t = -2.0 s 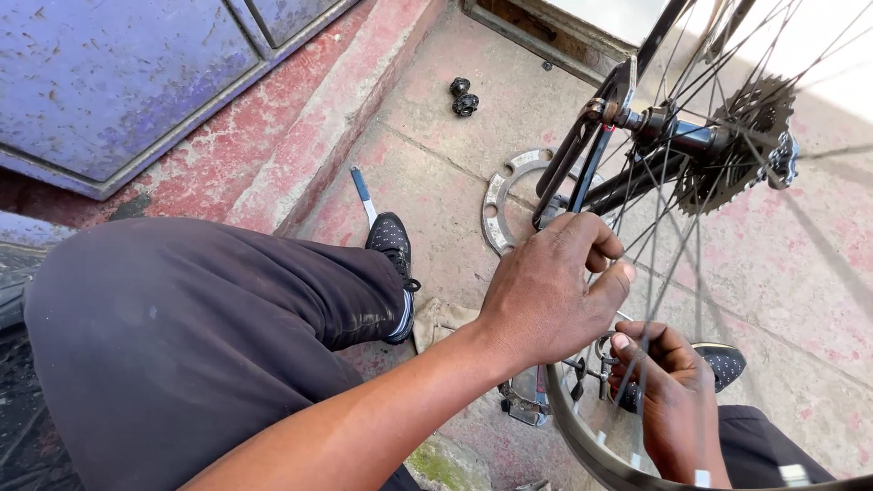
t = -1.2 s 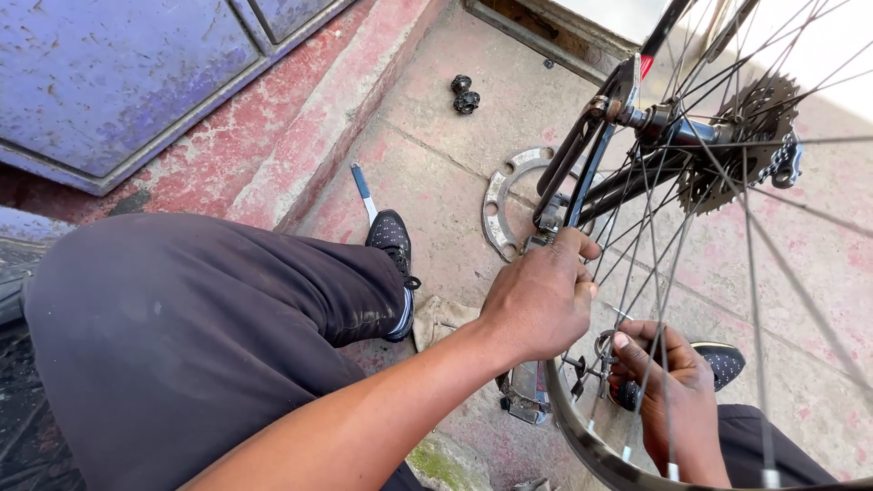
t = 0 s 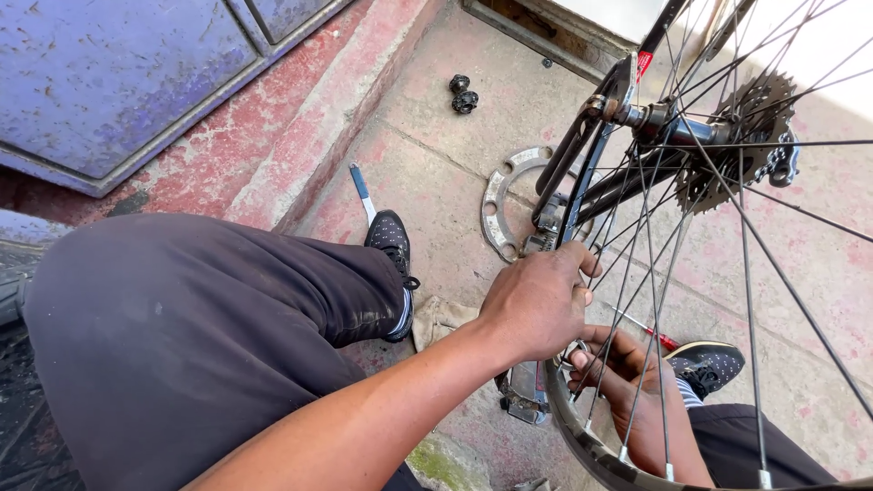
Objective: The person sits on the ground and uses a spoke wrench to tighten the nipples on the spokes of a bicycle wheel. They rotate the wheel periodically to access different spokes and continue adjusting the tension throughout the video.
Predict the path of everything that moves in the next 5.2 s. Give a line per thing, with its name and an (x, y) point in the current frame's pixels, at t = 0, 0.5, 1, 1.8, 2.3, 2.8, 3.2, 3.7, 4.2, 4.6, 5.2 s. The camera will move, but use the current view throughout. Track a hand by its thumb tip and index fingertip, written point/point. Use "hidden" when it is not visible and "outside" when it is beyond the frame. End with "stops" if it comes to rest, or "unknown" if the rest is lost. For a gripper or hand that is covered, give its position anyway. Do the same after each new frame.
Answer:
black spoked bicycle wheel: (692, 132) (695, 134) (699, 135) (697, 132) (697, 136) (699, 137) (682, 135) (663, 135) (666, 136) stops
round silver spoke wrench: (576, 355) (574, 361) (573, 361) (604, 341) (608, 341) (622, 337) (628, 336) (632, 336) (629, 337) (628, 338) (621, 341)
left hand: (576, 290)/(585, 273) (584, 297)/(591, 278) (586, 303)/(591, 283) (630, 253)/(604, 257) (583, 280)/(588, 274) (663, 261)/(627, 264) (604, 288)/(597, 284) (532, 284)/(537, 281) (545, 279)/(541, 280) (548, 272)/(556, 265) (554, 271)/(563, 263)
right hand: (576, 356)/(568, 340) (587, 377)/(574, 350) (574, 369)/(578, 346) (606, 356)/(603, 318) (605, 353)/(607, 321) (617, 352)/(617, 321) (620, 347)/(623, 321) (623, 347)/(627, 318) (621, 347)/(623, 321) (617, 350)/(626, 322) (615, 352)/(616, 324)

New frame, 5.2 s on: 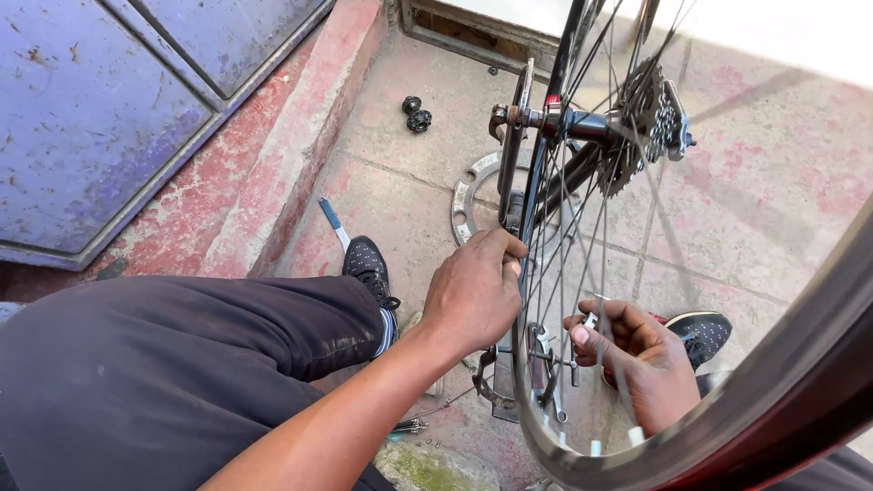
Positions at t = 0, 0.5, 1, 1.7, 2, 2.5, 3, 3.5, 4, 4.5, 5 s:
black spoked bicycle wheel: (588, 127) (568, 131) (584, 127) (601, 119) (602, 118) (602, 116) (591, 121) (541, 140) (542, 138) (582, 124) (589, 122)
left hand: (506, 265)/(516, 256) (547, 212)/(543, 223) (549, 278)/(542, 252) (523, 248)/(526, 233) (521, 247)/(525, 231) (511, 280)/(544, 260) (537, 260)/(542, 274) (549, 246)/(535, 293) (538, 225)/(571, 249) (543, 231)/(555, 278) (535, 264)/(540, 289)

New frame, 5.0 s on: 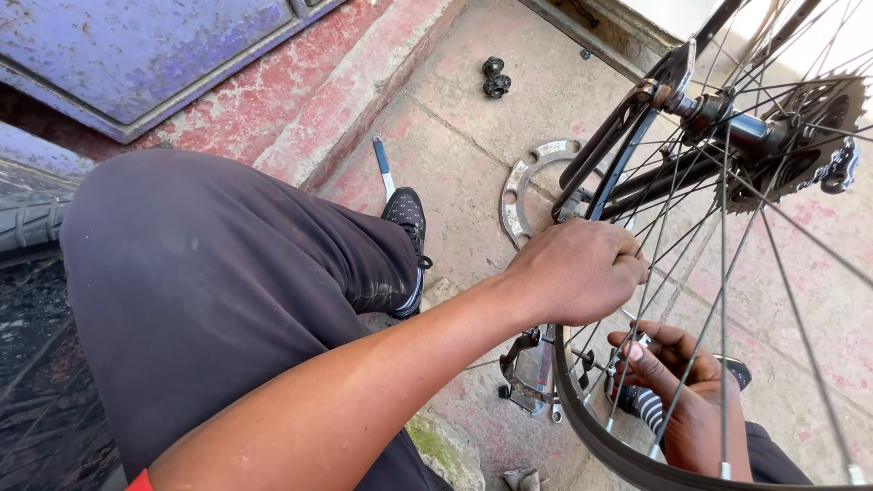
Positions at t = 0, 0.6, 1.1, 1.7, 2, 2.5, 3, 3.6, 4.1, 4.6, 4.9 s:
round silver spoke wrench: (638, 341) (640, 341) (619, 348) hidden hidden hidden (586, 366) (621, 340) (610, 343) (605, 351) (603, 356)
left hand: (632, 264)/(623, 292) (628, 253)/(601, 250) (623, 297)/(603, 299) (621, 296)/(608, 300) (617, 312)/(609, 304) (616, 312)/(613, 311) (620, 316)/(613, 317) (608, 306)/(598, 282) (614, 315)/(601, 298) (615, 323)/(601, 311) (611, 318)/(596, 312)
right hand: (637, 351)/(638, 328) (636, 352)/(640, 327) (614, 355)/(620, 330) (588, 366)/(589, 333) (577, 359)/(577, 344) (591, 367)/(583, 341) (595, 370)/(581, 341) (620, 348)/(626, 322) (604, 354)/(610, 324) (608, 356)/(612, 329) (603, 373)/(605, 337)

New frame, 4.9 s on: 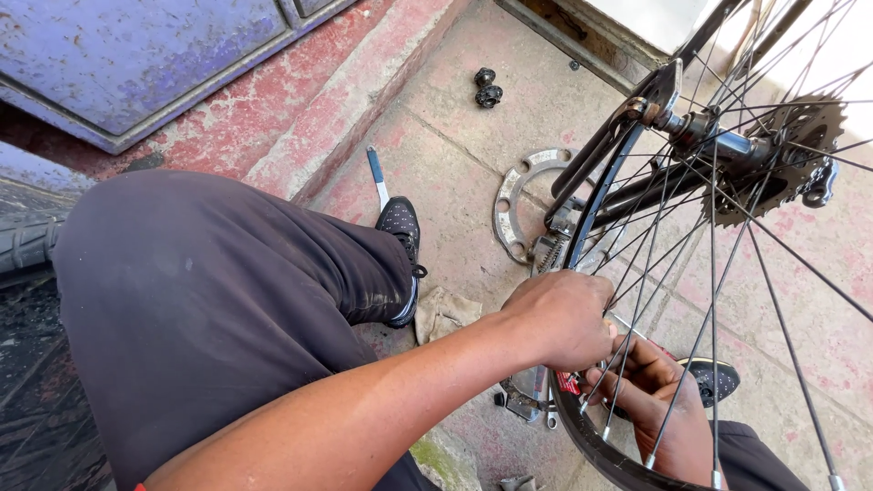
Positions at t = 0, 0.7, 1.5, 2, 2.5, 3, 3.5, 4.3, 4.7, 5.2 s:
black spoked bicycle wheel: (731, 146) (728, 146) (729, 144) (725, 145) (723, 142) (721, 138) (722, 140) (721, 141) (709, 142) (717, 143)
round silver spoke wrench: (593, 362) (587, 375) (598, 366) (605, 361) (659, 343) (644, 345) (642, 347) stops
left hand: (600, 327)/(586, 320) (603, 329)/(586, 323) (605, 330)/(586, 319) (605, 321)/(597, 319) (740, 285)/(702, 331) (700, 247)/(702, 215) (689, 255)/(682, 246) (690, 263)/(693, 263) (748, 287)/(794, 201) (695, 273)/(642, 308)
right hand: (594, 380)/(596, 344) (587, 381)/(583, 356) (573, 377)/(582, 340) (616, 368)/(622, 344) (681, 350)/(679, 335) (664, 348)/(661, 335) (661, 349)/(658, 335) (652, 351)/(652, 333) stops

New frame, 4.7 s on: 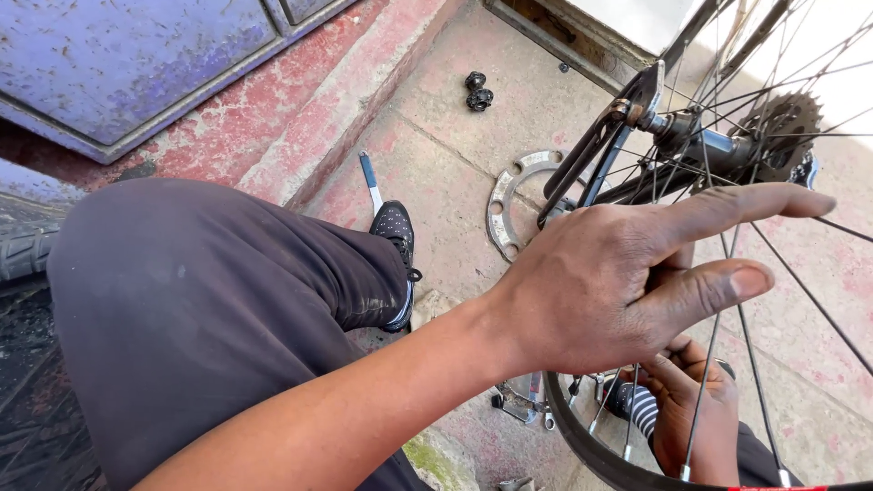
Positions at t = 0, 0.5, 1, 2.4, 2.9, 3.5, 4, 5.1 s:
round silver spoke wrench: (638, 352) (638, 352) (638, 353) (617, 368) (599, 373) stops
left hand: (752, 291)/(798, 205) (699, 277)/(644, 312) (629, 292)/(603, 326) (672, 290)/(627, 327) (608, 307)/(594, 317) (599, 303)/(587, 313) (589, 296)/(587, 300) (586, 299)/(583, 263)
right hand: (652, 352)/(647, 339) (653, 356)/(651, 339) (659, 354)/(653, 339) (622, 373)/(619, 343) (599, 368)/(602, 350) stops

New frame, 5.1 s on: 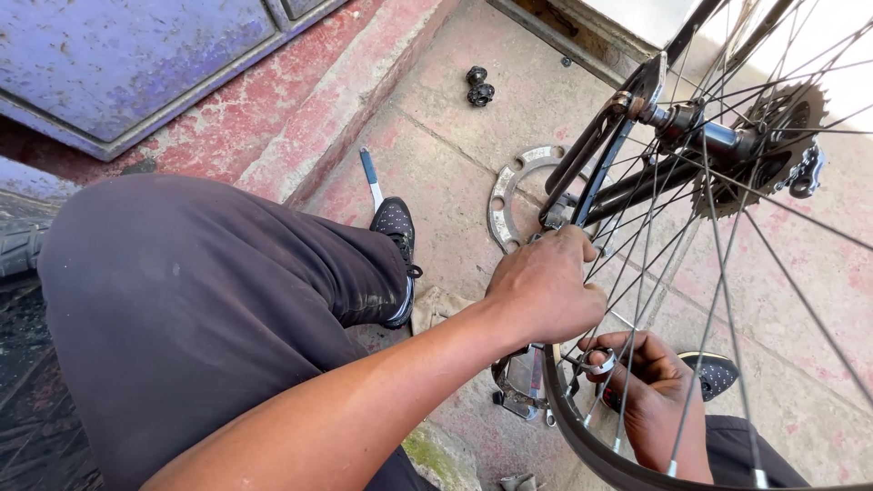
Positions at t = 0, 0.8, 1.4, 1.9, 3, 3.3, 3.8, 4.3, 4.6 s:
round silver spoke wrench: (599, 360) (589, 359) (583, 359) hidden (579, 361) (578, 354) (576, 365) (572, 363) (569, 370)
left hand: (579, 291)/(577, 256) (604, 311)/(590, 315) (604, 313)/(593, 314) (603, 314)/(594, 320) (626, 281)/(584, 328) (576, 293)/(573, 292) (591, 309)/(583, 320) (591, 318)/(585, 320) (589, 320)/(584, 321)
right hand: (599, 360)/(602, 344) (589, 359)/(595, 342) (584, 359)/(588, 342) (590, 370)/(577, 360) (576, 369)/(574, 342) (588, 357)/(596, 339) (589, 353)/(581, 338) (587, 353)/(572, 342) (579, 362)/(569, 355)

